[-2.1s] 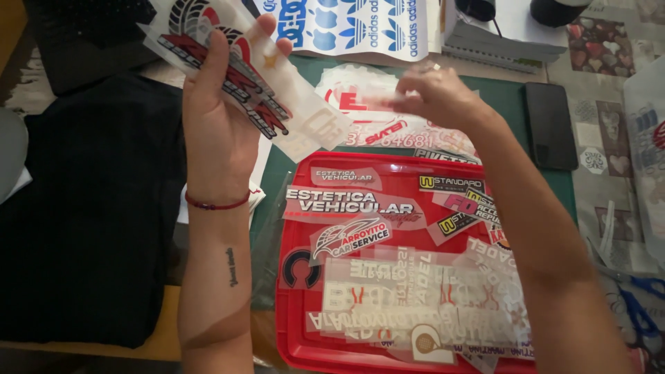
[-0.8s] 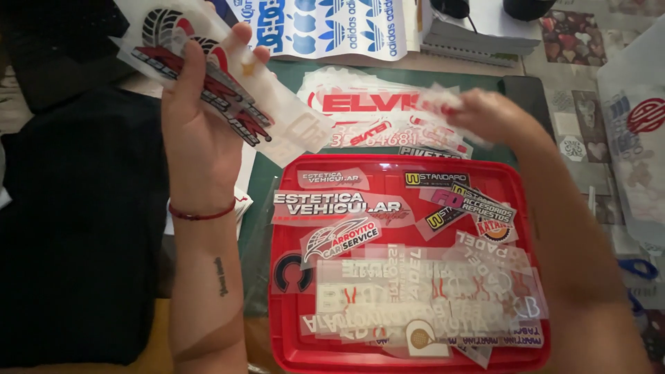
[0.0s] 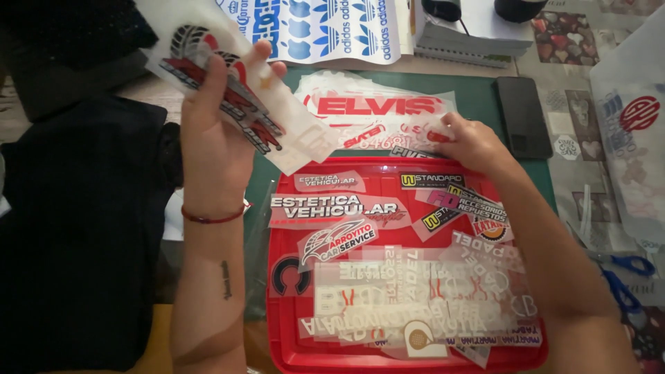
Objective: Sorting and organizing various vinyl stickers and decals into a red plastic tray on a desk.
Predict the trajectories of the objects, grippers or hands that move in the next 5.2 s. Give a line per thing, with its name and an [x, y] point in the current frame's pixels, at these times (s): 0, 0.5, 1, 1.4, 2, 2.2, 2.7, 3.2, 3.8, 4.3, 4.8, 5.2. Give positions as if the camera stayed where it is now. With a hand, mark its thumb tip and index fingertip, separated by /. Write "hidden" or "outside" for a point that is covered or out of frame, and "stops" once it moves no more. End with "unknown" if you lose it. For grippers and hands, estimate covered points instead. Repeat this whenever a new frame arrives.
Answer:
stack of decals with tire logo on top: [237, 91] [265, 93] [271, 92] [245, 87] [284, 100] [298, 101] [315, 109] [335, 122] [344, 130] [345, 130] [347, 132] [341, 119]
small translucent sticker with gold stars: hidden hidden hidden hidden [416, 129] [418, 133] [416, 100] [397, 95] [390, 101] [381, 107] [376, 113] hidden
bunch of small red ELVIS stickers: [441, 133] [448, 99] [449, 96] [467, 104] [498, 117] stops
left hand: [216, 68]/[229, 38] [256, 70]/[266, 53] [261, 70]/[268, 51] [227, 65]/[238, 38] [274, 75]/[287, 66] [296, 81]/[310, 73] [327, 81]/[332, 83] [336, 116]/[342, 113] [354, 124]/[368, 134] [356, 127]/[358, 137] [359, 125]/[359, 140] [351, 121]/[344, 143]
right hand: [432, 146]/[444, 124] [446, 112]/[450, 113] [448, 100]/[457, 105] [459, 114]/[467, 94] [410, 142]/[411, 114] [414, 137]/[413, 121] [424, 91]/[415, 89] [416, 83]/[404, 82] [409, 80]/[394, 76] [397, 100]/[378, 92] [388, 104]/[372, 100] [396, 108]/[389, 87]

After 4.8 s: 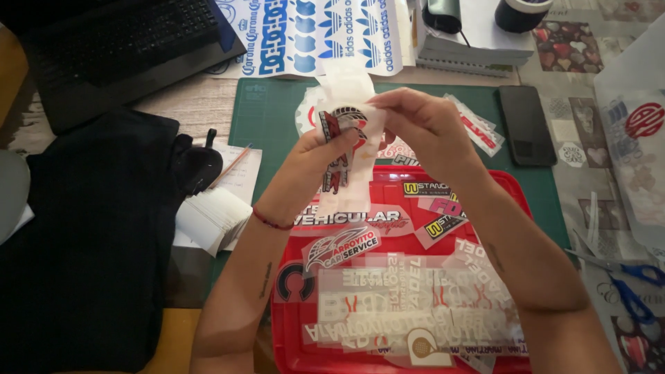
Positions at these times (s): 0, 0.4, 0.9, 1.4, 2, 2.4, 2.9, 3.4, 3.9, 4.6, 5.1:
stack of decals with tire logo on top: [345, 140] [340, 128] [340, 125] [354, 142] [354, 146] [350, 138] [346, 133] [349, 135] stops
small translucent sticker with gold stars: [373, 122] hidden hidden hidden hidden [407, 110] [409, 120] [408, 119] [401, 131] [393, 120] [397, 118]
left hand: [356, 133]/[357, 147] [349, 129]/[343, 151] [350, 129]/[368, 127] [357, 149]/[356, 162] [354, 151]/[360, 159] [359, 136]/[374, 147] [355, 131]/[364, 149] [359, 132]/[382, 137] [355, 146]/[361, 153] [355, 139]/[355, 146] [361, 139]/[367, 146]
right hand: [384, 112]/[369, 109] [393, 116]/[385, 96] [417, 87]/[414, 81] [395, 117]/[385, 114] [394, 116]/[383, 106] [424, 85]/[414, 79] [418, 94]/[405, 96] [421, 92]/[409, 95] [403, 114]/[395, 111] [404, 118]/[397, 98] [403, 115]/[392, 83]

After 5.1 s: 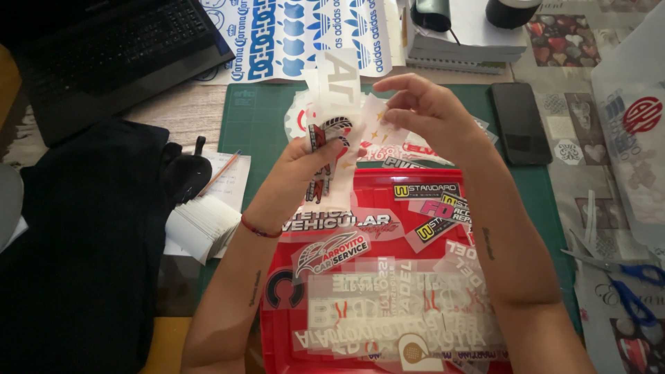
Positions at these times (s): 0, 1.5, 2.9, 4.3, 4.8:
stack of decals with tire logo on top: [332, 143] [339, 149] [303, 134] [291, 126] [295, 129]
small translucent sticker with gold stars: [382, 122] [400, 83] [532, 101] [520, 139] [520, 139]
pair of small red ELVIS stickers: [418, 150] [418, 150] [418, 150] [418, 150] [404, 147]
left hand: [343, 145]/[350, 151] [348, 146]/[349, 173] [310, 120]/[324, 112] [291, 109]/[309, 97] [294, 110]/[314, 94]
right hand: [388, 118]/[376, 86] [418, 76]/[422, 70] [544, 100]/[543, 95] [421, 156]/[426, 141] [421, 159]/[425, 143]

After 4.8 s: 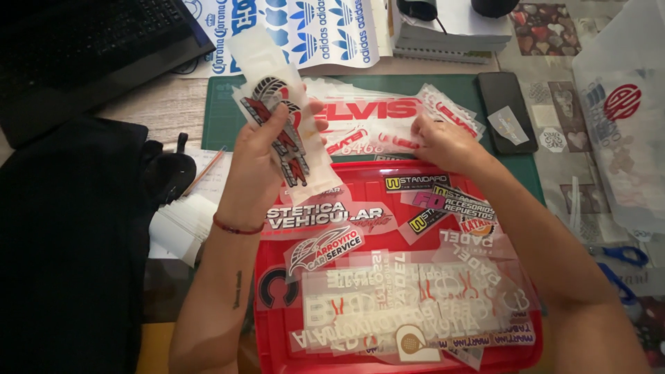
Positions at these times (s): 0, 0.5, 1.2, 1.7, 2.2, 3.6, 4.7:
stack of decals with tire logo on top: [286, 125] [292, 127] [289, 134] [299, 124] [303, 129] [288, 127] [303, 133]
pair of small red ELVIS stickers: [400, 141] [399, 94] [354, 101] [370, 93] [358, 100] hidden hidden
left hand: [284, 105]/[303, 88] [296, 105]/[304, 102] [301, 99]/[303, 105] [322, 111]/[322, 117] [302, 102]/[327, 109] [391, 122]/[431, 82] [276, 112]/[328, 87]
right hand: [412, 151]/[415, 135] [413, 111]/[425, 113] [366, 114]/[365, 117] [368, 103]/[365, 108] [358, 104]/[343, 105] [308, 161]/[311, 160] [323, 156]/[319, 149]

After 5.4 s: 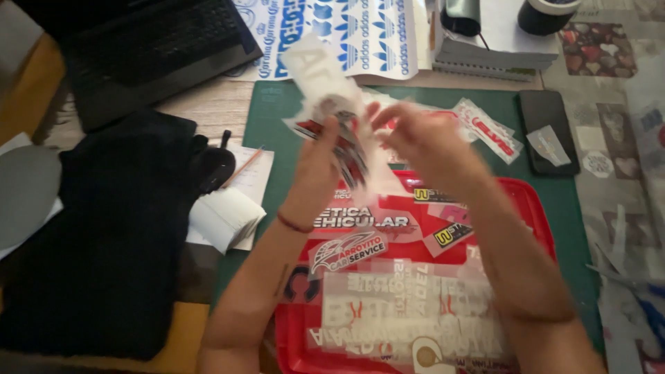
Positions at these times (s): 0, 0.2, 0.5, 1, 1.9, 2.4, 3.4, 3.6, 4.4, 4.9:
stack of decals with tire logo on top: [339, 127] [326, 126] [316, 125] [329, 131] [330, 132] [331, 131] [332, 131] [332, 130] [344, 138] [351, 139]
bunch of small red ELVIS stickers: [488, 131] [488, 131] [488, 131] [488, 117] [485, 114] [484, 114] [479, 105] [483, 104] [429, 96] [426, 84]
left hand: [340, 104]/[358, 111] [320, 107]/[346, 99] [311, 103]/[341, 98] [327, 112]/[350, 109] [336, 95]/[344, 121] [340, 99]/[346, 122] [336, 108]/[343, 132] [338, 110]/[344, 133] [336, 116]/[343, 142] [350, 121]/[354, 143]
right hand: [382, 145]/[376, 131] [471, 80]/[468, 71] [476, 123]/[506, 113] [481, 134]/[497, 120] [470, 138]/[492, 117] [473, 136]/[489, 112] [470, 133]/[487, 109] [467, 133]/[481, 113] [406, 102]/[408, 115] [413, 74]/[408, 80]

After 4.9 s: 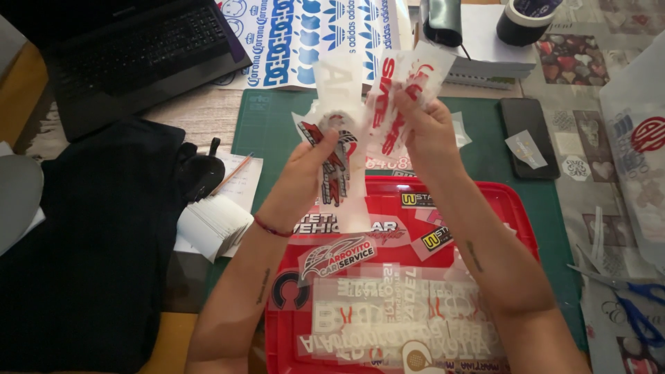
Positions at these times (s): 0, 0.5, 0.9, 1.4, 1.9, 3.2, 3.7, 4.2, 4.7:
stack of decals with tire logo on top: [338, 149] [323, 150] [319, 144] [285, 131] [295, 130] [332, 145] [341, 146] [305, 132] [277, 134]
bunch of small red ELVIS stickers: [403, 100] [393, 108] [412, 134] [419, 131] [416, 131] [375, 125] [363, 131] hidden hidden
left hand: [337, 132]/[341, 153] [333, 134]/[326, 161] [323, 123]/[325, 149] [276, 97]/[301, 105] [297, 92]/[310, 116] [335, 127]/[356, 140] [338, 124]/[328, 167] [293, 112]/[329, 100] [261, 99]/[281, 95]
right hand: [397, 86]/[392, 91] [412, 110]/[399, 119] [407, 132]/[410, 140] [420, 135]/[421, 134] [414, 134]/[416, 125] [366, 120]/[365, 118] [355, 139]/[347, 144] [387, 109]/[379, 81] [378, 166]/[367, 142]

